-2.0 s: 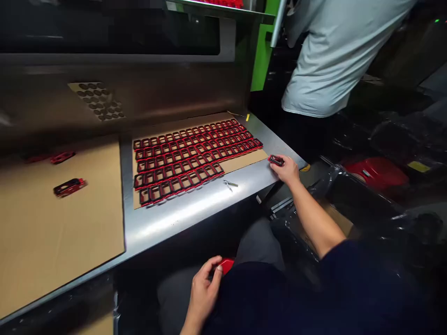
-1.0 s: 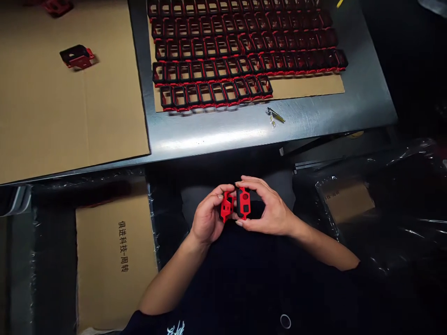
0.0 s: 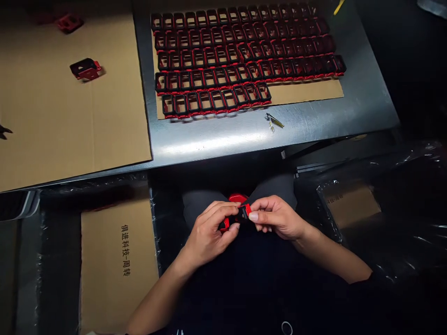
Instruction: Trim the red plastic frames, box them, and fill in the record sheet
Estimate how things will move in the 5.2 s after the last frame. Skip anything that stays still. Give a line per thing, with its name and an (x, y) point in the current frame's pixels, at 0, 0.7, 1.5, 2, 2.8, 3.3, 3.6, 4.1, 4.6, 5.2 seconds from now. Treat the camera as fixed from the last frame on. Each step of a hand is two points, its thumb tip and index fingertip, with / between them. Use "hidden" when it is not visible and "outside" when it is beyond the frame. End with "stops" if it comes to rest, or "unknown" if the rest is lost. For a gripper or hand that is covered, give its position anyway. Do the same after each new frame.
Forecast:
red and black plastic frame: (244, 211) (235, 213) (233, 213) (234, 217) (233, 214) (234, 212) (229, 219) (226, 217) (234, 215) (224, 219)
red and black plastic frame: (226, 223) (220, 223) (221, 232) (219, 229) (218, 226) (218, 214) (216, 224) (219, 234) (224, 223) (212, 229)
left hand: (236, 222)/(240, 213) (244, 228)/(226, 199) (238, 225)/(207, 223) (250, 237)/(205, 202) (249, 233)/(204, 199) (219, 220)/(230, 199) (223, 241)/(233, 204) (209, 211)/(235, 214) (246, 229)/(227, 200) (236, 238)/(213, 202)
right hand: (247, 215)/(249, 221) (242, 227)/(239, 229) (236, 226)/(231, 211) (240, 215)/(230, 214) (244, 216)/(232, 214) (248, 217)/(234, 212) (240, 221)/(228, 221) (238, 221)/(236, 206) (242, 214)/(244, 215) (270, 125)/(279, 123)

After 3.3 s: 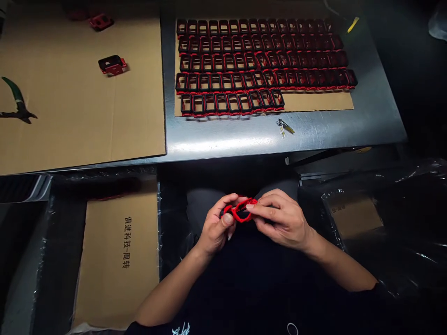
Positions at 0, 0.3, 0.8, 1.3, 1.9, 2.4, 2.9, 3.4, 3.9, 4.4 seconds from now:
red and black plastic frame: (244, 210) (239, 216) (237, 214) (243, 214) (235, 216) (247, 229) (247, 228) (248, 229) (231, 229) (232, 227)
red and black plastic frame: (228, 211) (226, 220) (229, 230) (233, 220) (223, 224) (233, 232) (233, 233) (234, 234) (219, 236) (222, 235)
metal nail clipper: (285, 127) (285, 127) (285, 127) (285, 127) (286, 129) (262, 229) (262, 231) (263, 235) (265, 174) (257, 136)
left hand: (230, 216)/(240, 198) (234, 236)/(242, 203) (220, 207)/(244, 212) (253, 229)/(238, 198) (244, 235)/(226, 198) (251, 244)/(244, 209) (248, 240)/(244, 209) (251, 241)/(244, 210) (245, 245)/(223, 213) (244, 241)/(220, 215)
right hand: (257, 216)/(246, 210) (250, 219)/(240, 218) (249, 219)/(247, 204) (251, 213)/(252, 215) (282, 131)/(289, 129) (267, 242)/(259, 241) (261, 242)/(259, 242) (262, 247)/(256, 245) (267, 180)/(268, 174) (246, 212)/(239, 204)

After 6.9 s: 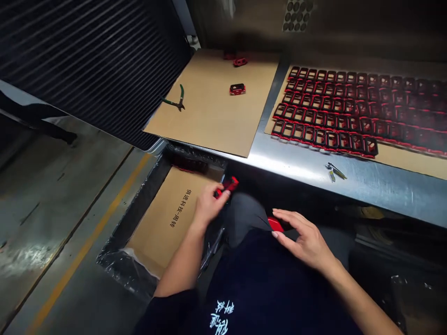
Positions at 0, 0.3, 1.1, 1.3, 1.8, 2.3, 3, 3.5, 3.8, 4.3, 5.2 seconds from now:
red and black plastic frame: (229, 186) (209, 175) hidden hidden hidden hidden hidden hidden hidden hidden hidden
red and black plastic frame: (219, 193) (223, 193) (235, 192) (238, 192) (308, 236) (305, 238) (306, 230) (311, 237) (317, 237) (315, 246) (280, 225)
left hand: (226, 191)/(224, 190) (210, 175)/(208, 174) (213, 169)/(209, 167) (241, 182)/(243, 179) (296, 238)/(312, 217) (307, 253)/(306, 217) (305, 248)/(303, 206) (305, 251)/(303, 210) (304, 249)/(309, 227) (308, 255)/(316, 233) (280, 238)/(279, 210)
right hand: (275, 231)/(272, 214) (284, 232)/(279, 224) (286, 235)/(281, 227) (282, 235)/(281, 220) (300, 252)/(308, 231) (306, 260)/(303, 237) (308, 247)/(305, 244) (321, 248)/(314, 238) (306, 247)/(311, 233) (320, 249)/(303, 235) (276, 242)/(275, 216)

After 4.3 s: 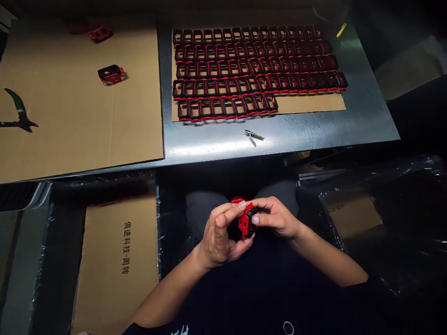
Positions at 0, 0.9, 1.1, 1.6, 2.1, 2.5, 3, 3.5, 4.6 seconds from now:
red and black plastic frame: (245, 221) (216, 217) (215, 221) (225, 227) (240, 215) (223, 221) (243, 228) (242, 230) (220, 231)
metal nail clipper: (254, 137) (254, 137) (254, 137) (254, 137) (254, 137) (255, 136) (259, 231) (258, 234) (254, 136)
left hand: (249, 230)/(224, 220) (224, 227)/(207, 204) (226, 230)/(207, 203) (207, 221)/(239, 220) (251, 241)/(231, 200) (232, 240)/(217, 203) (248, 241)/(241, 206) (248, 244)/(239, 209) (233, 249)/(211, 217)
right hand: (250, 221)/(239, 214) (214, 238)/(209, 210) (222, 237)/(213, 213) (241, 220)/(235, 209) (244, 217)/(247, 219) (254, 144)/(258, 136) (255, 241)/(253, 242) (256, 245)/(253, 245) (253, 171)/(250, 169)

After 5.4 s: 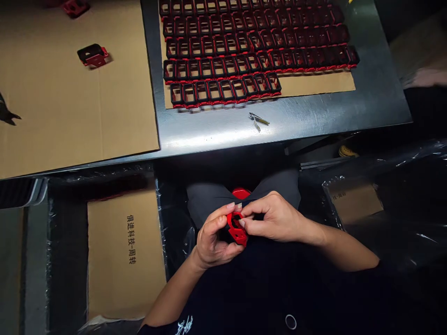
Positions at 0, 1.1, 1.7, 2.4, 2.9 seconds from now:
left hand: (245, 241)/(225, 220) (139, 183)/(138, 193) (143, 184)/(141, 189) (52, 70)/(57, 57) unknown
right hand: (243, 222)/(245, 232) (240, 193)/(242, 190) (242, 200)/(243, 196) unknown

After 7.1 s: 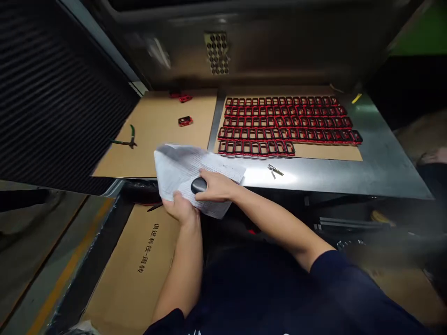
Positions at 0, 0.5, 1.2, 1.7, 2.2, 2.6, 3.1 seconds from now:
white paper record sheet: (194, 174) (198, 182) (204, 194) (201, 189) stops
red and black pen: (156, 207) (189, 188) (168, 152) (160, 153) (181, 150) (184, 151) (187, 154)
black oval case: (199, 185) (196, 180) (191, 173) (182, 164) (188, 164) (189, 161) (185, 164)
left hand: (179, 187)/(169, 180) (194, 194)/(198, 187) (178, 169)/(184, 165) (173, 168)/(170, 149) (181, 166)/(186, 155) (192, 171)/(190, 153) (192, 171)/(186, 157)

